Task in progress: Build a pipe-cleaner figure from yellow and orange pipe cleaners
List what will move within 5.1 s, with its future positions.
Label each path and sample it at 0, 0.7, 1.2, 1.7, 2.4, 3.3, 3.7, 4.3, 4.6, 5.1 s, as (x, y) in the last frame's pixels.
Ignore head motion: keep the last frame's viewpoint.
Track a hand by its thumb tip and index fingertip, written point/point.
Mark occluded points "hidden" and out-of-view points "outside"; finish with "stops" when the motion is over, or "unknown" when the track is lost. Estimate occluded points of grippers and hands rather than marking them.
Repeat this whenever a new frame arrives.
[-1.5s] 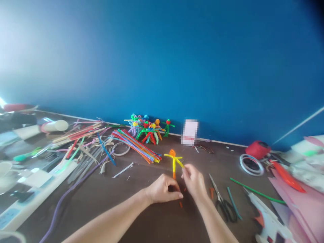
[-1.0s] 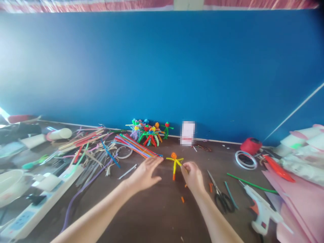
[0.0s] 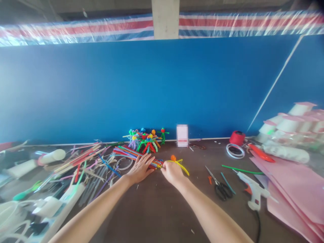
yellow and orange pipe-cleaner figure: (177, 163) (177, 163) (177, 163) (181, 171) (177, 176) (175, 181) (174, 182) (173, 177) stops
long yellow pipe cleaner: hidden (216, 196) hidden hidden (201, 208) (203, 210) (204, 208) stops
left hand: (153, 169)/(155, 157) (154, 171)/(157, 158) (172, 168)/(179, 170) (178, 160)/(184, 159) (177, 171)/(172, 159) (178, 177)/(177, 176) (178, 177)/(176, 176) (172, 171)/(176, 171) (176, 175)/(177, 172) (176, 174)/(177, 174)
right hand: (163, 169)/(164, 169) (245, 223)/(249, 227) unknown

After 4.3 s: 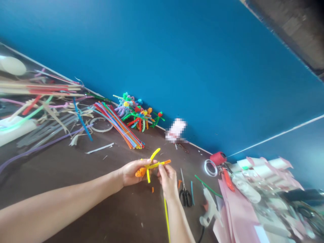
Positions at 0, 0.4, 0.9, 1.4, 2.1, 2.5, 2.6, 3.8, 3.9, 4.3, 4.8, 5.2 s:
long yellow pipe cleaner: (166, 211) (167, 211) (167, 211) (168, 208) (155, 204) (153, 206) (153, 206) (153, 201) (152, 200) (158, 196) (159, 196) (161, 197)
white hot glue gun: (211, 207) (211, 207) (211, 207) (198, 192) (178, 170) (178, 169) (180, 169) (205, 193) stops
left hand: (152, 161)/(156, 163) (154, 167)/(156, 164) (154, 166)/(155, 165) (155, 166)/(155, 164) (155, 168)/(155, 167) (155, 170)/(155, 168) (155, 170)/(155, 168) (155, 166)/(155, 164) (154, 165)/(155, 163) (154, 164)/(155, 163) (154, 165)/(154, 164) (155, 166)/(154, 166)
right hand: (159, 165)/(158, 173) (158, 168)/(153, 168) (169, 180)/(168, 172) unknown

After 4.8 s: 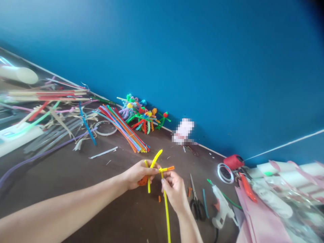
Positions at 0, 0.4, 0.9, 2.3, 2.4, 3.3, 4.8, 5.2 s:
long yellow pipe cleaner: (167, 208) (169, 210) (164, 210) (159, 213) (159, 213) stops
left hand: (160, 171)/(160, 169) (161, 173)/(160, 172) (161, 172)/(159, 171) (157, 175)/(159, 175) (157, 175)/(158, 175) (156, 175)/(158, 176) (162, 173)/(161, 174) (160, 172)/(158, 171)

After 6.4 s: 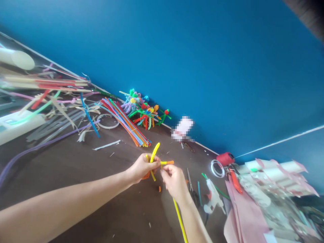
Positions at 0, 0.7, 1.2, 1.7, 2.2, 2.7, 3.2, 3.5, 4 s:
yellow and orange pipe-cleaner figure: (152, 163) (153, 170) (152, 165) (154, 172) (153, 167) (154, 173) (153, 169) stops
long yellow pipe cleaner: (176, 205) (199, 207) (177, 211) (199, 212) (177, 213) (195, 213) (177, 215) (188, 225) (187, 215)
left hand: (162, 163)/(159, 164) (163, 173)/(163, 173) (161, 166)/(160, 166) (163, 176)/(163, 176) (161, 168)/(161, 168) (163, 178)/(164, 178) (161, 170)/(161, 170) (160, 175)/(162, 176) (164, 173)/(162, 173)
right hand: (161, 170)/(160, 174) (168, 170)/(169, 174) (161, 174)/(160, 179) (170, 172)/(171, 176) (161, 175)/(160, 181) (171, 174)/(170, 176) (163, 177)/(162, 184) (169, 181)/(168, 186) (166, 176)/(166, 181)

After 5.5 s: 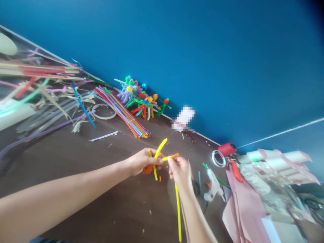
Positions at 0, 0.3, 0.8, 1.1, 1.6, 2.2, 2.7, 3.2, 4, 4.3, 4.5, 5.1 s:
yellow and orange pipe-cleaner figure: (155, 161) (158, 158) (160, 154) (156, 152) (160, 158) (158, 152) (160, 159) (161, 156) (160, 156) (159, 154) (157, 151) (160, 156)
long yellow pipe cleaner: (178, 199) (177, 192) (173, 193) (173, 200) (179, 200) (174, 198) (177, 196) (180, 190) (178, 189) (176, 189) (175, 195) (179, 188)
left hand: (165, 162)/(164, 160) (158, 141)/(158, 137) (165, 158)/(168, 157) (161, 156)/(162, 156) (162, 163)/(161, 167) (162, 158)/(162, 159) (160, 162)/(161, 166) (162, 162)/(163, 163) (162, 162)/(162, 164) (162, 158)/(163, 160) (160, 157)/(162, 159) (161, 163)/(162, 166)
right hand: (168, 157)/(168, 163) (171, 153)/(171, 159) (167, 157)/(164, 164) (163, 163)/(160, 166) (168, 165)/(165, 166) (161, 165)/(159, 172) (166, 165)/(163, 167) (167, 162)/(166, 166) (170, 160)/(166, 163) (164, 163)/(161, 168) (160, 167)/(159, 174) (169, 161)/(166, 165)

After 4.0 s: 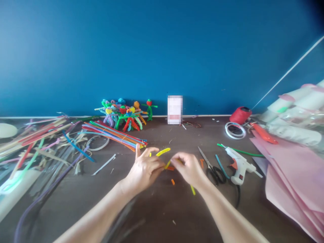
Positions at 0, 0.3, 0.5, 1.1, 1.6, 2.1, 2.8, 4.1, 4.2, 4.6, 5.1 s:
long yellow pipe cleaner: (192, 188) (191, 188) (192, 196) (192, 186) (193, 193) (168, 168) (191, 189) (184, 157) (182, 157) (182, 167) (183, 155)
left hand: (163, 166)/(166, 169) (161, 163)/(165, 163) (159, 162)/(163, 163) (163, 168)/(166, 170) (160, 163)/(162, 165) (164, 170)/(165, 172) (161, 163)/(166, 162) (162, 168)/(164, 172) (163, 168)/(165, 171) (160, 161)/(163, 162) (164, 168)/(165, 173)
right hand: (172, 160)/(171, 165) (167, 166)/(168, 172) (165, 172)/(168, 180) (171, 162)/(171, 168) (165, 171)/(169, 179) (170, 166)/(171, 173) (166, 169)/(168, 176) (169, 161)/(172, 165) (169, 161)/(173, 165) (165, 166)/(167, 172) (170, 163)/(173, 170)

